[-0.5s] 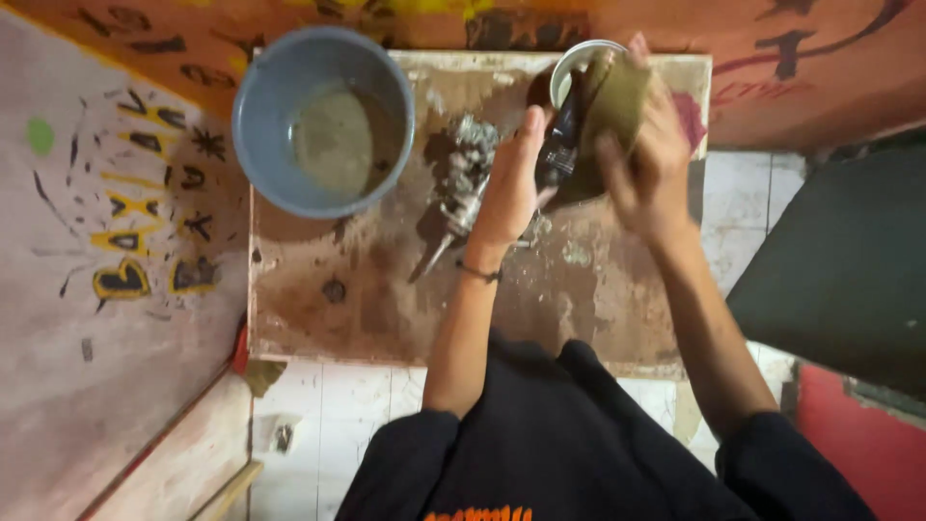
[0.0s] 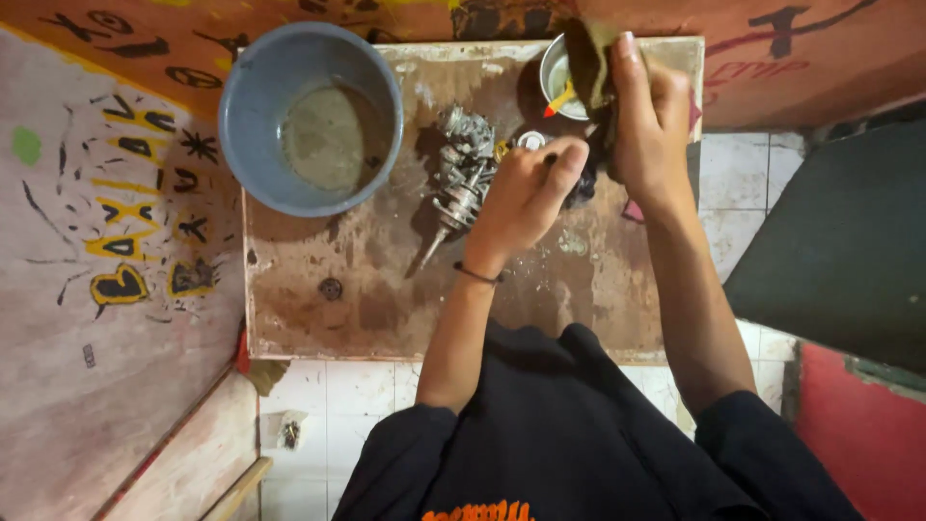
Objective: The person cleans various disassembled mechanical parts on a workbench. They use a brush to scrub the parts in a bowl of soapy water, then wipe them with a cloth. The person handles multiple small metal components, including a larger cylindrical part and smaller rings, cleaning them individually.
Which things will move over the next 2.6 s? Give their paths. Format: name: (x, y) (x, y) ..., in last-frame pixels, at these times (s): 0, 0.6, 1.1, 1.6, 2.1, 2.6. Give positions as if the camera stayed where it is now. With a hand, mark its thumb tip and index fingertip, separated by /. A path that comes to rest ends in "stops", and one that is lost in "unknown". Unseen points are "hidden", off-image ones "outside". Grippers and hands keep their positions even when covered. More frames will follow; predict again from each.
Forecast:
glossy black metal bracket: (582, 177) (575, 157) (565, 133) (569, 132) (564, 137) (570, 132)
olive green cloth: (598, 87) (620, 126) (574, 157) (611, 162) (705, 89) (568, 149)
left hand: (585, 154)/(591, 158) (518, 147)/(570, 158) (508, 124)/(564, 131) (519, 133)/(546, 165) (501, 138)/(560, 151) (519, 145)/(560, 141)
right hand: (623, 54)/(603, 98) (670, 53)/(636, 50) (580, 177)/(570, 131) (630, 156)/(594, 114) (709, 81)/(730, 34) (595, 163)/(575, 132)

